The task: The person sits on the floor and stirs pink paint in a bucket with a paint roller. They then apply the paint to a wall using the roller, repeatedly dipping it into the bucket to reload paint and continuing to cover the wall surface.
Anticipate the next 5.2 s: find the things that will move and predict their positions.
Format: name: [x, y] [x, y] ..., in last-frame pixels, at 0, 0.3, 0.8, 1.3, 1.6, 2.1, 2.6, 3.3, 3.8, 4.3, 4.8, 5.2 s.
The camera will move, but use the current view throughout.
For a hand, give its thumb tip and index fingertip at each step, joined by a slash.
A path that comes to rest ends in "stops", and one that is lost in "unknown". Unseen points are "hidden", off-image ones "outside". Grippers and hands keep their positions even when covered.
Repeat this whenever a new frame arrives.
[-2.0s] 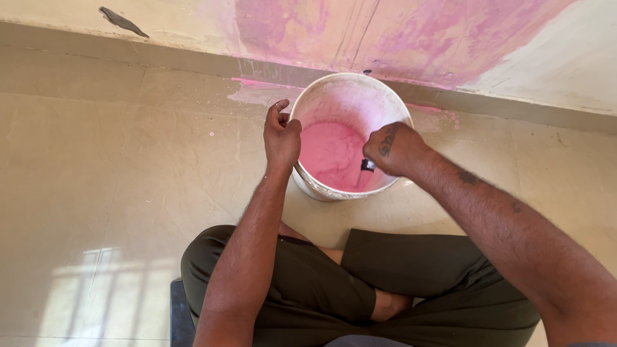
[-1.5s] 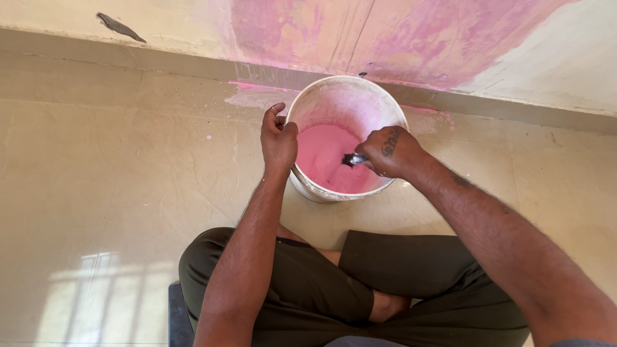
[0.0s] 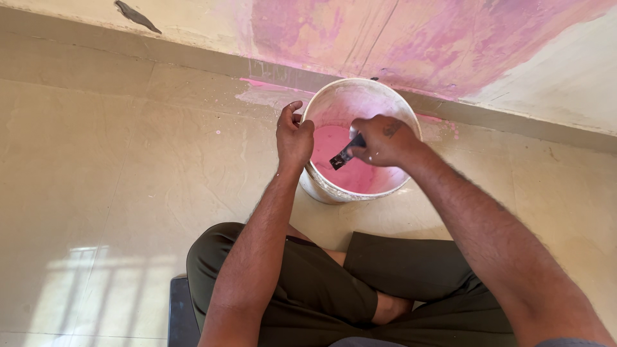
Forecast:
small paint roller with black handle: [337, 162] [336, 159] [350, 137] [345, 135] [336, 150] [334, 165] [337, 169] [348, 146] [364, 132] [357, 158] [341, 160] [341, 139]
right hand: [352, 155]/[360, 140] [344, 156]/[354, 141] [355, 134]/[360, 117] [346, 135]/[356, 130] [338, 153]/[347, 146] [342, 159]/[347, 148] [355, 169]/[356, 157] [363, 145]/[360, 130] [375, 134]/[383, 127] [369, 159]/[371, 146] [355, 160]/[359, 151] [355, 142]/[361, 131]

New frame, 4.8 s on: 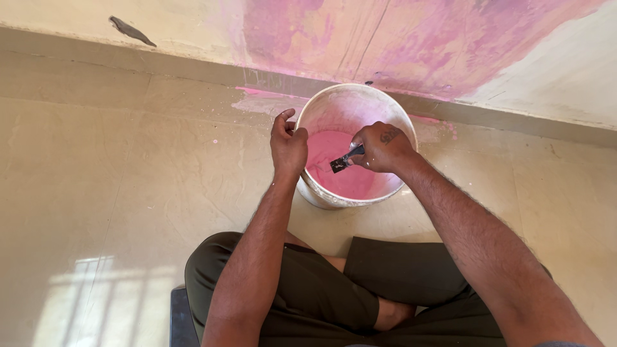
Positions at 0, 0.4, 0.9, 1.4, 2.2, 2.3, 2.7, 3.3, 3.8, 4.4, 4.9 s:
small paint roller with black handle: [339, 165] [339, 144] [366, 143] [368, 160] [346, 147] [349, 147] [352, 153] [340, 167] [362, 168] [356, 145] [357, 158]
right hand: [354, 165]/[357, 155] [353, 146]/[359, 135] [377, 147]/[386, 144] [378, 163]/[387, 156] [360, 154]/[367, 151] [363, 155]/[371, 153] [371, 167]/[379, 156] [360, 178]/[358, 171] [383, 167]/[385, 162] [375, 154]/[375, 151] [372, 168]/[380, 164]

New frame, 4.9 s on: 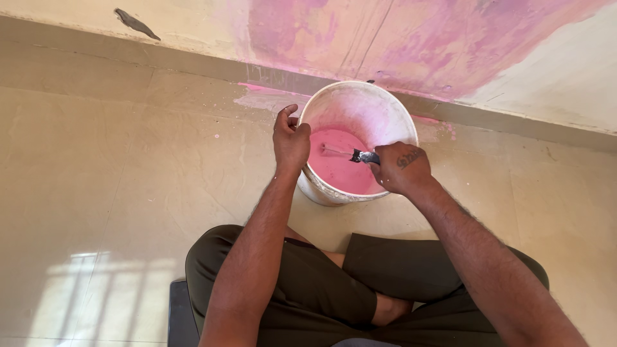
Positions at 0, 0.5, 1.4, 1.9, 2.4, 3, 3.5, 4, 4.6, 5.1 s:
white paint bucket: [357, 143] [356, 149] [372, 172] [373, 173] [373, 173] [376, 182] [376, 179] [377, 177] [372, 171] [377, 179]
small paint roller with black handle: [357, 156] [354, 162] [350, 175] [351, 170] [344, 186] [353, 161] [377, 177] [366, 198] [353, 156] [378, 181]
left hand: [304, 127]/[295, 107] [304, 133]/[291, 114] [324, 153]/[317, 134] [324, 154]/[317, 134] [325, 153]/[318, 134] [332, 155]/[326, 137] [329, 151]/[325, 136] [348, 142]/[326, 137] [339, 140]/[319, 132] [346, 143]/[328, 137]
right hand: [371, 166]/[379, 162] [369, 175]/[375, 173] [365, 199]/[366, 179] [370, 193]/[365, 175] [372, 202]/[360, 186] [380, 175]/[373, 166] [403, 191]/[396, 185] [389, 202]/[383, 199] [373, 173]/[371, 162] [396, 192]/[396, 192]

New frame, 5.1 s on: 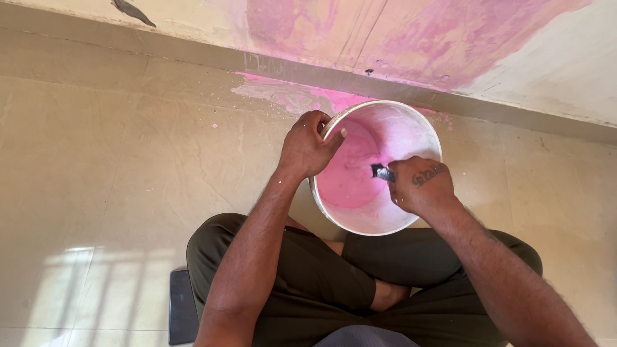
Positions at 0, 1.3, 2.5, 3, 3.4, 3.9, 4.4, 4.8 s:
small paint roller with black handle: [377, 171] [345, 157] [377, 163] [378, 157] [346, 156] [343, 170] [351, 190] [380, 171]
left hand: [345, 132]/[327, 126] [334, 133]/[319, 125] [330, 132]/[317, 124] [329, 135]/[317, 126] stops
right hand: [395, 181]/[395, 182] [360, 177]/[360, 164] [397, 177]/[402, 165] [399, 173]/[406, 169] [365, 169]/[368, 166] [363, 186]/[368, 186] [377, 199]/[372, 190] [405, 180]/[403, 172]

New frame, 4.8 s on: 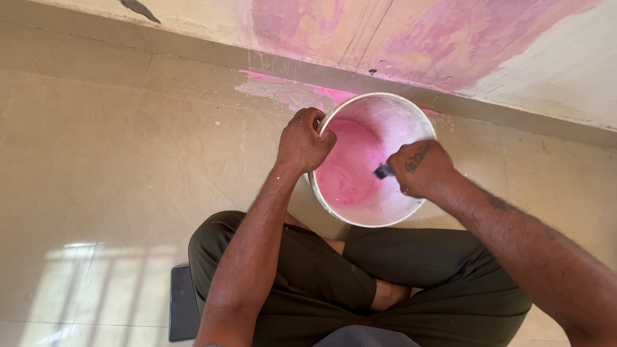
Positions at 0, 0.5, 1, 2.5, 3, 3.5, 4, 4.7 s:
white paint bucket: [373, 160] [369, 151] [364, 148] [358, 137] [360, 141] [361, 141] [361, 139] [365, 143]
small paint roller with black handle: [382, 172] [371, 152] [361, 170] [336, 150] [338, 160] [365, 153] [369, 143] [377, 139]
left hand: [329, 136]/[321, 123] [324, 132]/[313, 120] [314, 124]/[308, 122] [306, 121]/[303, 103] [309, 123]/[307, 105] [310, 125]/[308, 105] [310, 126]/[306, 107] [316, 128]/[314, 107]
right hand: [407, 181]/[404, 173] [392, 163]/[388, 157] [383, 181]/[388, 174] [350, 168]/[356, 160] [354, 175]/[361, 167] [378, 165]/[387, 160] [379, 154]/[382, 146] [386, 157]/[388, 144]

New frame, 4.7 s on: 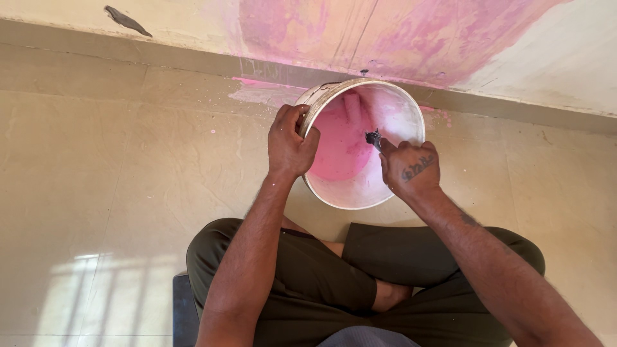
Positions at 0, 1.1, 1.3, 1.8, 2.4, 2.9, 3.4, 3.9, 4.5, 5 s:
white paint bucket: [360, 144] [356, 140] [355, 143] [354, 141] [339, 130] [338, 135] [339, 133] [338, 128] [342, 131] [343, 132]
small paint roller with black handle: [372, 139] [336, 147] [332, 128] [349, 129] [332, 160] [319, 147] [352, 138] [330, 160] [316, 130] [344, 130]
left hand: [310, 132]/[308, 110] [305, 128]/[301, 108] [303, 127]/[301, 110] [300, 129]/[297, 110] [284, 123]/[280, 109] [281, 125]/[277, 113] [283, 123]/[279, 111] [282, 122]/[277, 111] [286, 122]/[282, 112] [288, 122]/[285, 111]
right hand: [382, 157]/[384, 143] [352, 153]/[355, 164] [349, 138]/[349, 146] [365, 142]/[368, 142] [345, 167]/[349, 170] [338, 150]/[334, 147] [369, 148]/[371, 142] [347, 164]/[351, 160] [333, 134]/[337, 130] [357, 133]/[366, 136]

